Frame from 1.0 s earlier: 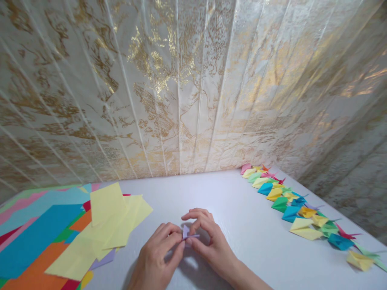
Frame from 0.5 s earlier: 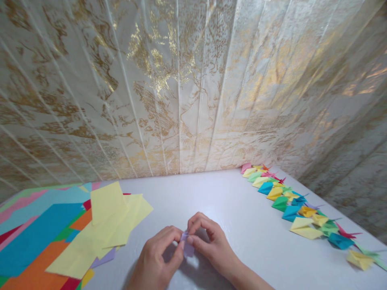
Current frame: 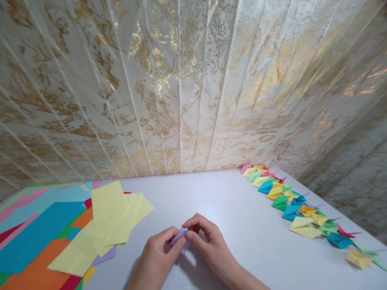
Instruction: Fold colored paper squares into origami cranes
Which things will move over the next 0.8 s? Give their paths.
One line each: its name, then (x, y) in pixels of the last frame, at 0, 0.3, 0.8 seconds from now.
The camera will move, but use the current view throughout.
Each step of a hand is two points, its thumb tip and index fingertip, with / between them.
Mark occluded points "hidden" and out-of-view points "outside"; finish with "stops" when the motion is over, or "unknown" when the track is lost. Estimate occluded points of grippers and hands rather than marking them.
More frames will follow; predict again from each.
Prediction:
small folded purple origami paper: (181, 238) (184, 237) (194, 233)
left hand: (186, 236)/(181, 251) (186, 241)/(183, 252) (189, 250)/(187, 269)
right hand: (185, 233)/(184, 232) (187, 227)/(190, 235) (192, 218)/(195, 227)

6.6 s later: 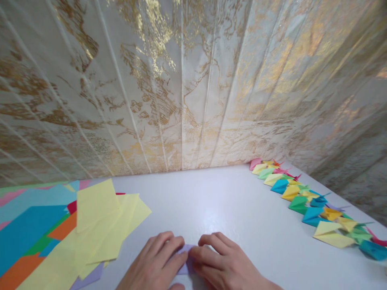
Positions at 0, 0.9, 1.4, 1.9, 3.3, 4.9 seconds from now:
left hand: (178, 271)/(187, 255) (180, 249)/(182, 261) (179, 248)/(184, 257) (181, 248)/(182, 259) (178, 253)/(185, 256) unknown
right hand: (196, 264)/(198, 274) (194, 278)/(193, 276) (197, 282)/(195, 278) (197, 285)/(193, 280) (210, 284)/outside (195, 254)/(196, 254)

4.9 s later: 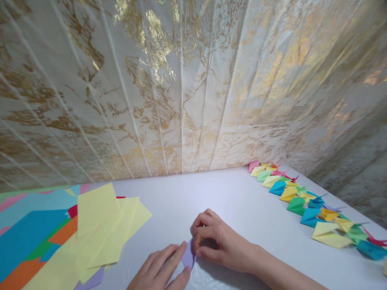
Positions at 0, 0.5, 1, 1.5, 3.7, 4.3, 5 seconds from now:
right hand: (194, 257)/(196, 257) (191, 255)/(193, 252) (191, 254)/(192, 252) (191, 250)/(193, 251) (191, 264)/(187, 265) (191, 276)/(195, 279) (189, 277)/(188, 278)

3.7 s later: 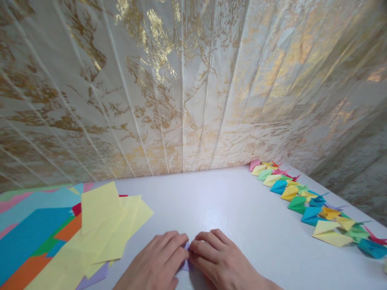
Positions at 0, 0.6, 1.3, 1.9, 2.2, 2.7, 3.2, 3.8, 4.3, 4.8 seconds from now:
left hand: (169, 266)/(188, 257) (178, 255)/(187, 259) (178, 250)/(178, 262) (176, 248)/(180, 260) (177, 247)/(181, 259) (180, 247)/(183, 258) (184, 249)/(185, 255) (178, 252)/(185, 257) (178, 252)/(185, 255) (174, 256)/(183, 252)
right hand: (193, 261)/(189, 262) (193, 272)/(197, 275) (191, 274)/(190, 274) (193, 274)/(191, 274) (191, 273)/(191, 275) (193, 273)/(188, 276) (189, 273)/(184, 267) (185, 277)/(183, 267) (202, 273)/outside (196, 264)/(184, 255)

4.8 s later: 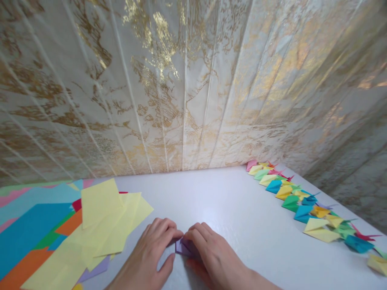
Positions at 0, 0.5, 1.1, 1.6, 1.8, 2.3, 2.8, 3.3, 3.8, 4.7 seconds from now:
small folded purple origami paper: (184, 247) (182, 242) (178, 235) (180, 236) (183, 233) (184, 242) (183, 241) (186, 238) (188, 238) (189, 237)
left hand: (174, 249)/(183, 245) (178, 237)/(180, 243) (178, 232)/(179, 237) (181, 235)/(184, 237) (180, 233)/(177, 245) (179, 240)/(172, 254) (170, 240)/(176, 238) (177, 246)/(189, 237) (181, 239)/(190, 244) (185, 228)/(188, 233)
right hand: (194, 257)/(183, 249) (177, 252)/(190, 239) (180, 231)/(187, 235) (181, 232)/(190, 234) (184, 227)/(193, 231) (193, 242)/(187, 240) (192, 234)/(187, 228) (194, 239)/(188, 237) (196, 233)/(194, 241) (194, 227)/(192, 231)

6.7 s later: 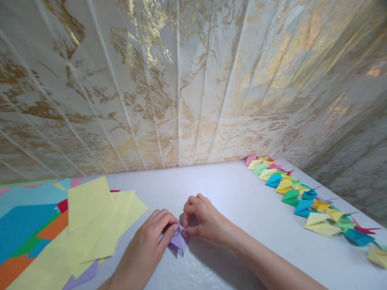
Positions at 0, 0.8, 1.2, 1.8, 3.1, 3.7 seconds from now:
small folded purple origami paper: (178, 240) (179, 242) (177, 240) (175, 222) (182, 224) (184, 231)
left hand: (177, 224)/(177, 235) (179, 224)/(178, 235) (179, 219)/(175, 227) (185, 222)/(186, 219) (173, 229)/(177, 226) (173, 233)/(183, 230)
right hand: (182, 237)/(183, 231) (180, 236)/(183, 229) (178, 229)/(186, 230) (182, 221)/(176, 215) (189, 219)/(181, 221) (190, 223)/(178, 228)

